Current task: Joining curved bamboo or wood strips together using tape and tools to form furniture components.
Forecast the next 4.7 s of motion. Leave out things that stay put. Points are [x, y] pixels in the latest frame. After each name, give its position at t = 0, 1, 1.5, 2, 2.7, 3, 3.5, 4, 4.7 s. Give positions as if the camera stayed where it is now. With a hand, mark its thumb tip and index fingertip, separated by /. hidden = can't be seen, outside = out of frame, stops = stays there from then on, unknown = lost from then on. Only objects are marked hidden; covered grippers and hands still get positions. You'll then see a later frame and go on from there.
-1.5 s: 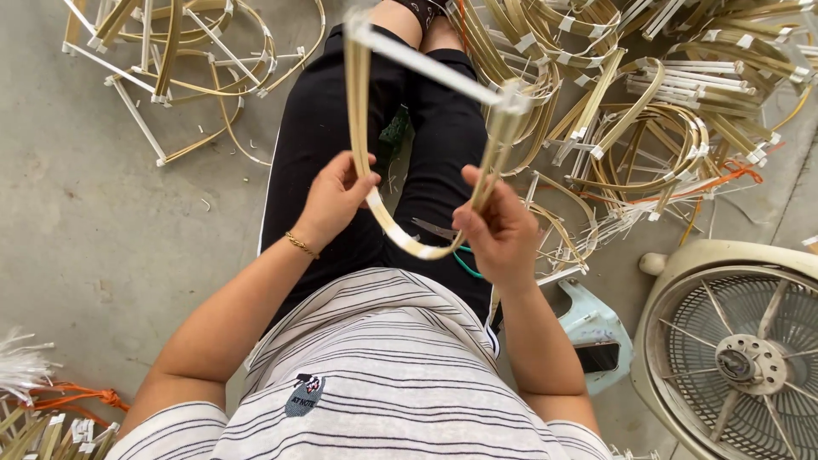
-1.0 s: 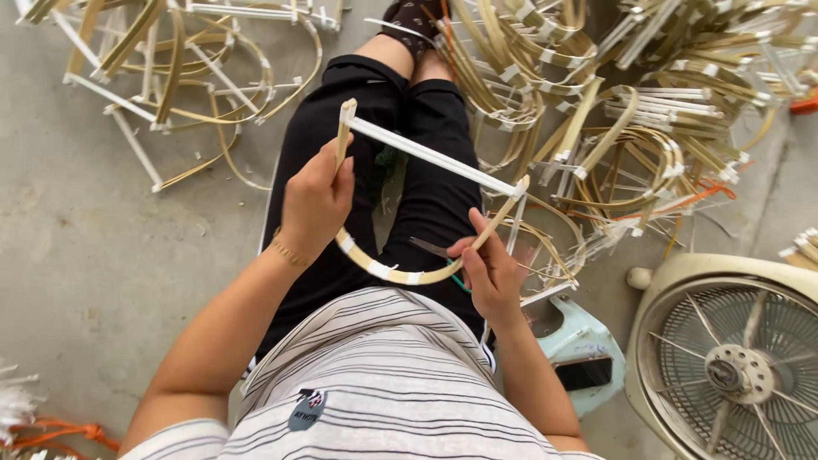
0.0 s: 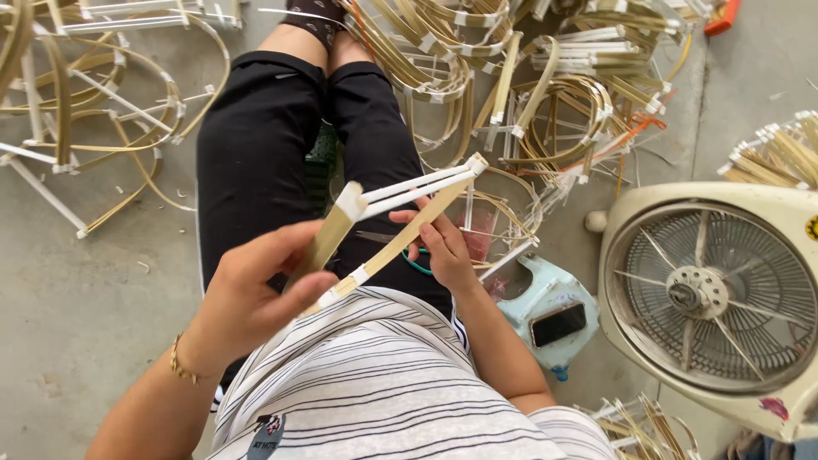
U-shaped bamboo frame with white crossbar: [390, 230] [342, 231] [359, 204] [345, 263] [261, 228] [260, 233] [277, 245] [276, 264] [326, 324]
red-handled pruning shears: hidden hidden hidden hidden [557, 199] [557, 199] [499, 199] [557, 130] [403, 113]
left hand: [331, 276]/[332, 226] [272, 194]/[286, 172] [314, 205]/[311, 173] [309, 167]/[320, 161] [354, 160]/[370, 153] [347, 167]/[362, 160] [354, 177]/[366, 170] [343, 185]/[357, 174] [364, 205]/[379, 181]
right hand: [427, 225]/[415, 199] [383, 234]/[375, 219] unknown

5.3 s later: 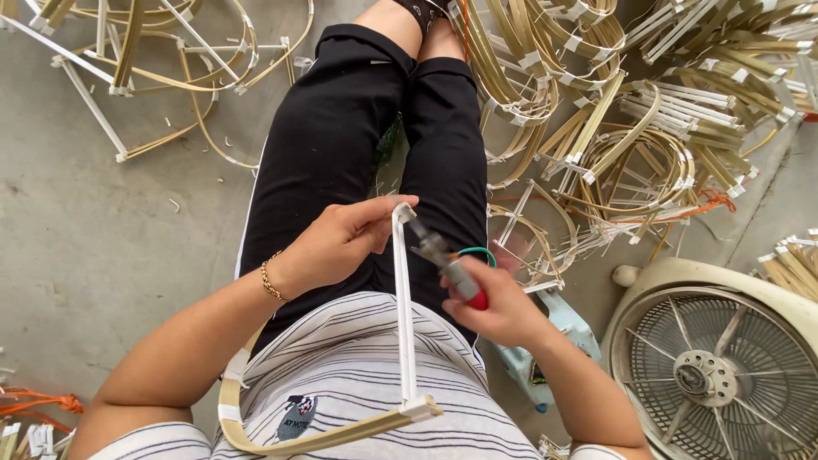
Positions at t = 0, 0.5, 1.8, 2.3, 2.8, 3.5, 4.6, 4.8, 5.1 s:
U-shaped bamboo frame with white crossbar: [339, 351] [347, 357] [343, 320] [358, 225] [352, 321] [337, 328] [355, 349] [355, 348] [342, 338]
red-handled pruning shears: [445, 262] [438, 268] [440, 234] [491, 201] [455, 177] [480, 237] [455, 249] [454, 248] [450, 242]
left hand: [393, 226]/[417, 200] [392, 233]/[418, 205] [396, 210]/[408, 213] [318, 113]/[331, 78] [400, 233]/[416, 207] [397, 205]/[391, 229] [397, 213]/[412, 205] stops
right hand: [449, 306]/[449, 283] [447, 307]/[449, 290] [438, 271]/[435, 236] [444, 247]/[439, 203] [413, 230]/[420, 184] [446, 284]/[449, 256] [450, 300]/[444, 222] [450, 299]/[443, 223] [443, 289]/[443, 223]

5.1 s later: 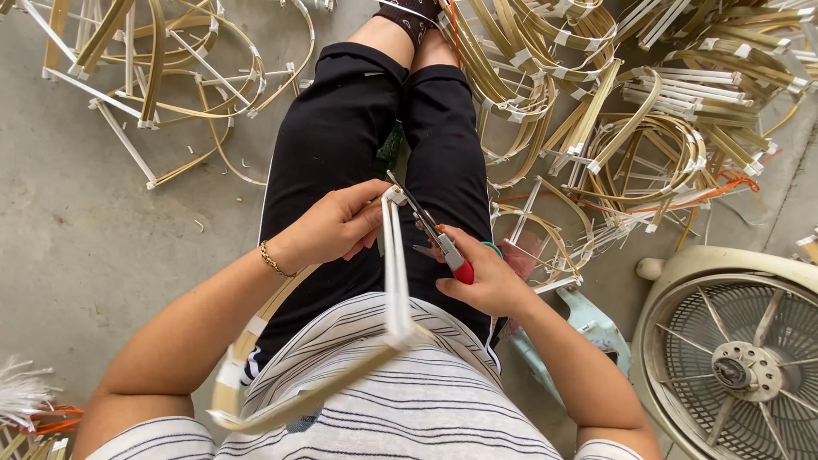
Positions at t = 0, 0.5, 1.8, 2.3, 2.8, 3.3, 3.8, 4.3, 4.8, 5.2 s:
U-shaped bamboo frame with white crossbar: [326, 326] [218, 157] [204, 25] stops
U-shaped bamboo frame with white crossbar: [493, 69] [493, 69] [478, 61] [504, 84] [468, 145] [413, 190] [448, 174] [452, 161] [474, 217] [485, 218]
red-handled pruning shears: [437, 235] [502, 182] [491, 202] [491, 202] hidden hidden hidden hidden hidden hidden
left hand: [386, 209]/[406, 202] [207, 93]/[234, 92] [317, 148]/[297, 114] [387, 169]/[370, 125] [363, 165]/[359, 124] [331, 153]/[317, 109] [362, 176]/[359, 152] [372, 174]/[379, 184] [383, 171]/[372, 179] [395, 154]/[390, 161]
right hand: [440, 286]/[436, 221] [495, 227]/[505, 196] [481, 142]/[491, 129] [582, 215]/[553, 202] [525, 182]/[530, 156] [470, 225]/[469, 195] [500, 239]/[517, 203] [502, 222]/[527, 200] [413, 196]/[409, 189] [405, 181]/[405, 176]

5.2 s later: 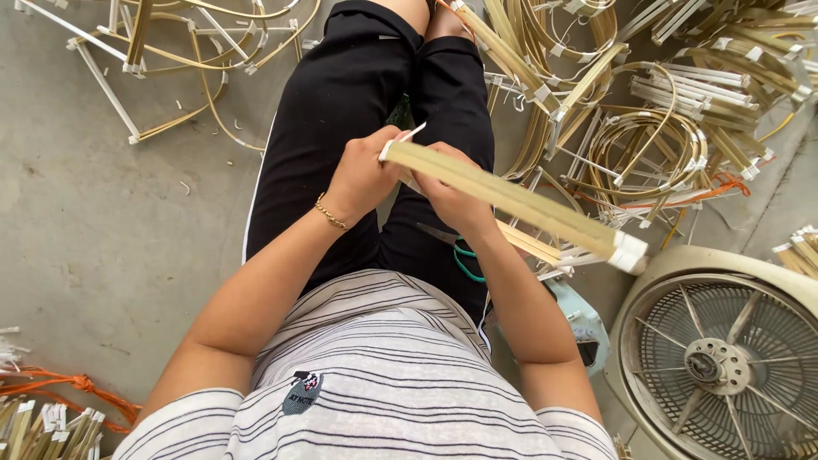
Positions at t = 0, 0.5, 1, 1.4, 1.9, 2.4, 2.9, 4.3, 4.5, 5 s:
U-shaped bamboo frame with white crossbar: [505, 211] [536, 225] [476, 122] [486, 127] [511, 239] [487, 241] [382, 102] [289, 196] [331, 196] [363, 209]
green-handled scissors: [460, 250] [460, 250] [460, 250] [460, 250] [460, 250] [460, 250] [461, 248] [440, 227] [439, 223] [445, 228]
left hand: [410, 139]/[404, 145] [417, 154]/[406, 162] [382, 106]/[386, 147] [389, 132]/[399, 146] [410, 172]/[423, 157] [408, 180]/[423, 148] [391, 160]/[406, 148] [399, 160]/[405, 169] [398, 161]/[401, 175] [415, 162]/[415, 176]
right hand: [417, 167]/[417, 162] [396, 223]/[404, 218] [408, 298]/[404, 280] [447, 240]/[439, 230] [460, 168]/[467, 145] [423, 161]/[412, 177] [474, 253]/[468, 226] [434, 245]/[446, 204] [435, 235]/[445, 199] [436, 237]/[451, 206]

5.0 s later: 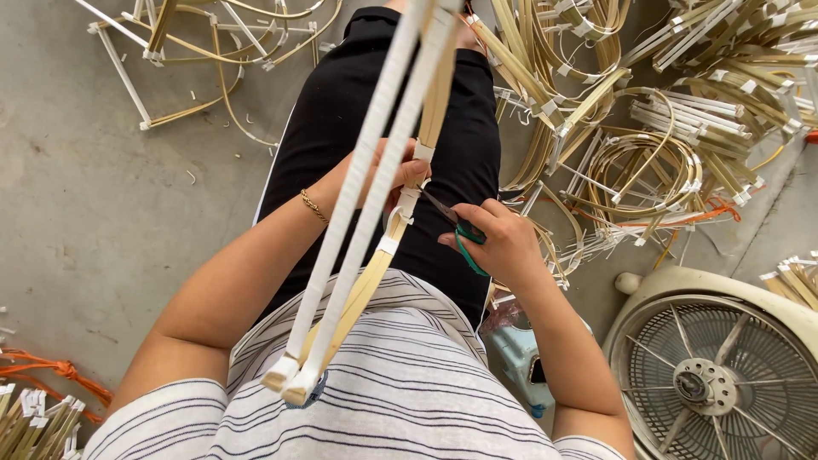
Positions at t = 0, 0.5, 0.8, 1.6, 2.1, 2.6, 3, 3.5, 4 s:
U-shaped bamboo frame with white crossbar: [377, 204] [432, 213] [494, 245] [475, 131] [442, 175] [370, 125] outside stops
U-shaped bamboo frame with white crossbar: [518, 64] [518, 64] [518, 64] [518, 64] [518, 64] [518, 64] [518, 64] [539, 75] [427, 94]
green-handled scissors: [458, 226] [468, 257] [444, 248] [480, 256] stops
left hand: [425, 164]/[424, 178] [418, 149]/[417, 158] [430, 155]/[422, 160] [375, 184]/[368, 163] [346, 155]/[345, 133] [297, 122]/[301, 115] [318, 136]/[282, 82] [350, 148]/[325, 97] [335, 92]/[383, 115]
right hand: [441, 240]/[458, 210] [440, 262]/[455, 222] [427, 269]/[440, 231] [501, 176]/[515, 149] [467, 219]/[477, 181] [481, 237]/[496, 183] [508, 160]/[523, 139] [564, 115]/[564, 118] [417, 226]/[416, 202]

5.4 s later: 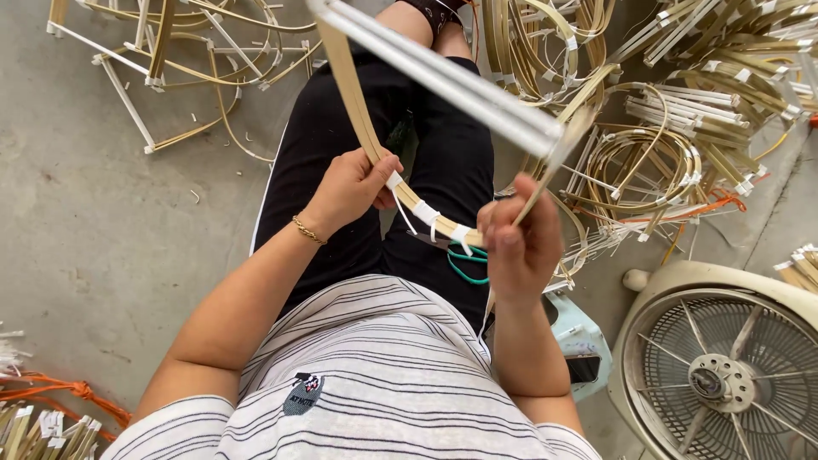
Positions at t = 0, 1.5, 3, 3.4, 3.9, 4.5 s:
U-shaped bamboo frame with white crossbar: [447, 141] [519, 189] [510, 221] [519, 256] [512, 221] [553, 226]
left hand: [391, 156]/[396, 166] [428, 141]/[420, 152] [416, 128]/[423, 128] [446, 155]/[454, 167] [411, 131]/[436, 146] [431, 149]/[441, 141]
right hand: [514, 232]/[521, 178] [457, 204]/[446, 191] [420, 266]/[408, 227] [395, 261]/[386, 248] [416, 238]/[412, 238] [412, 230]/[431, 239]

